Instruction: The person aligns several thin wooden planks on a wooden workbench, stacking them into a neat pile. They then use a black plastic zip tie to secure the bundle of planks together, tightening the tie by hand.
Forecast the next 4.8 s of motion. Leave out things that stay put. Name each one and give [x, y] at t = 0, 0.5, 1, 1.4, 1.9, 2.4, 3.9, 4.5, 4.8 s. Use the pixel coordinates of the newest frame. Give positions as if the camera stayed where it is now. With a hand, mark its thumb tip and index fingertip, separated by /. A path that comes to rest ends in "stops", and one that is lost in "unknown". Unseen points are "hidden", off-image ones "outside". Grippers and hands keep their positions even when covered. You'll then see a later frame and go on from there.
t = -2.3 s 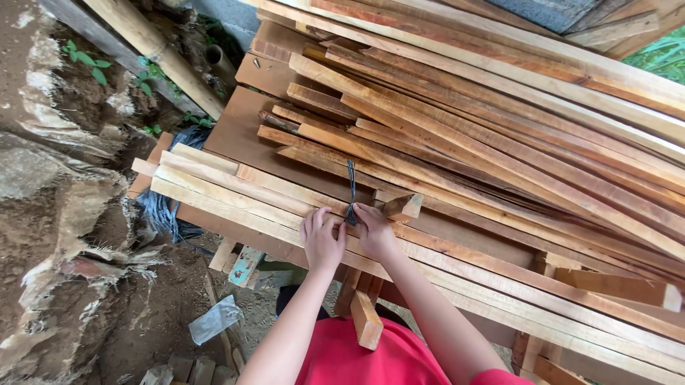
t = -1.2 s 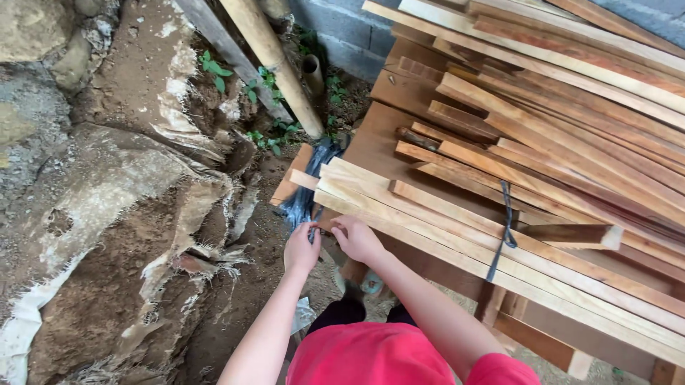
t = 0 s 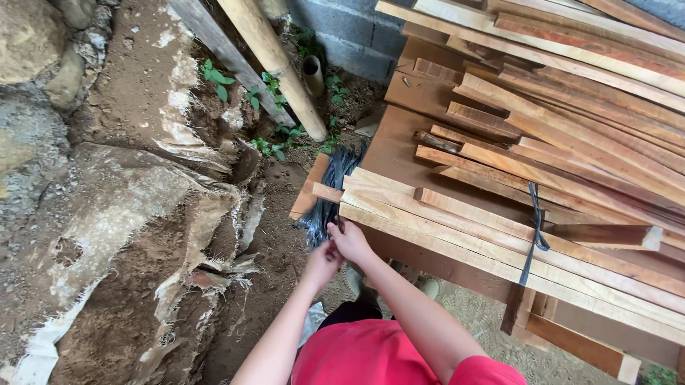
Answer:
black plastic tie strip: [333, 227] [346, 229] [458, 237] [666, 296] outside outside outside outside outside
bundle of pale wooden planks: [605, 276] [605, 276] [605, 276] [605, 276] [605, 276] [622, 313] [646, 320] [654, 320] [656, 322]
left hand: [342, 256]/[342, 250] [338, 234]/[342, 232] [454, 251]/[459, 247] [652, 298]/[645, 287] outside/[679, 308] outside [660, 357]/outside stops
right hand: [329, 226]/[332, 222] [355, 236]/[348, 239] [478, 251]/[471, 247] [668, 310]/[647, 311] outside outside outside outside outside

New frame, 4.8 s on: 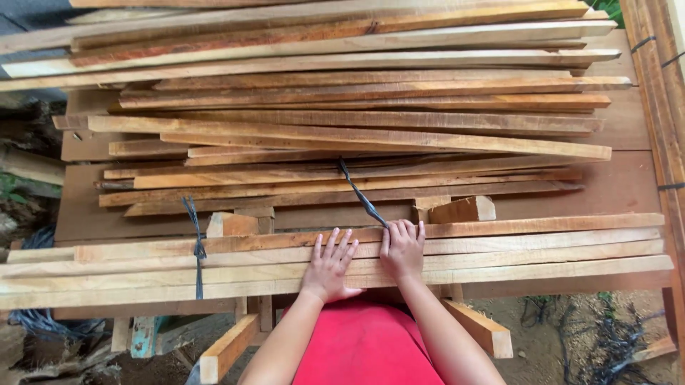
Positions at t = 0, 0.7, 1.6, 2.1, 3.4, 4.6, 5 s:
black plastic tie strip: [382, 222] [386, 232] [359, 306] [383, 299] [385, 208] [393, 232] [392, 222]
left hand: [360, 293]/[357, 242] [365, 293]/[359, 243] [348, 284]/[350, 283] [353, 221]/[346, 219] [386, 167]/[393, 177] [390, 216]/[396, 228] [387, 191]/[394, 204]
right hand: [385, 229]/[385, 225] [393, 236]/[390, 235] [379, 319]/[374, 319] [379, 282]/[373, 296] [378, 289]/[374, 289] [440, 193]/[411, 196] [390, 254]/[381, 252]

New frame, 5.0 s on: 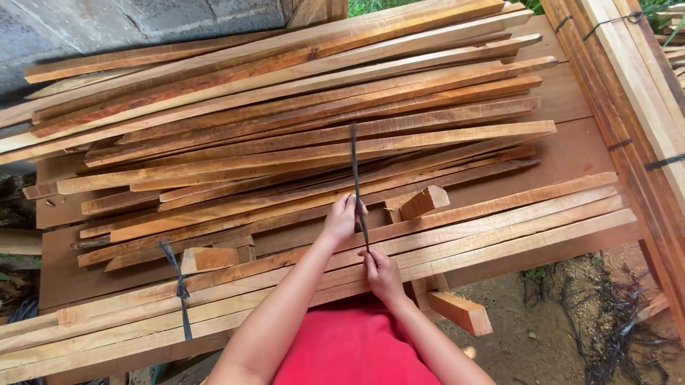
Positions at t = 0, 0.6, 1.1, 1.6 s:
black plastic tie strip: [363, 225] [376, 235] [380, 226] [367, 225]
left hand: [354, 196]/[363, 207] [341, 210]/[353, 206] [365, 231]/[365, 233] [361, 228]/[358, 234]
right hand: [365, 255]/[356, 255] [359, 235]/[354, 236] [373, 237]/[365, 237] [367, 236]/[364, 236]

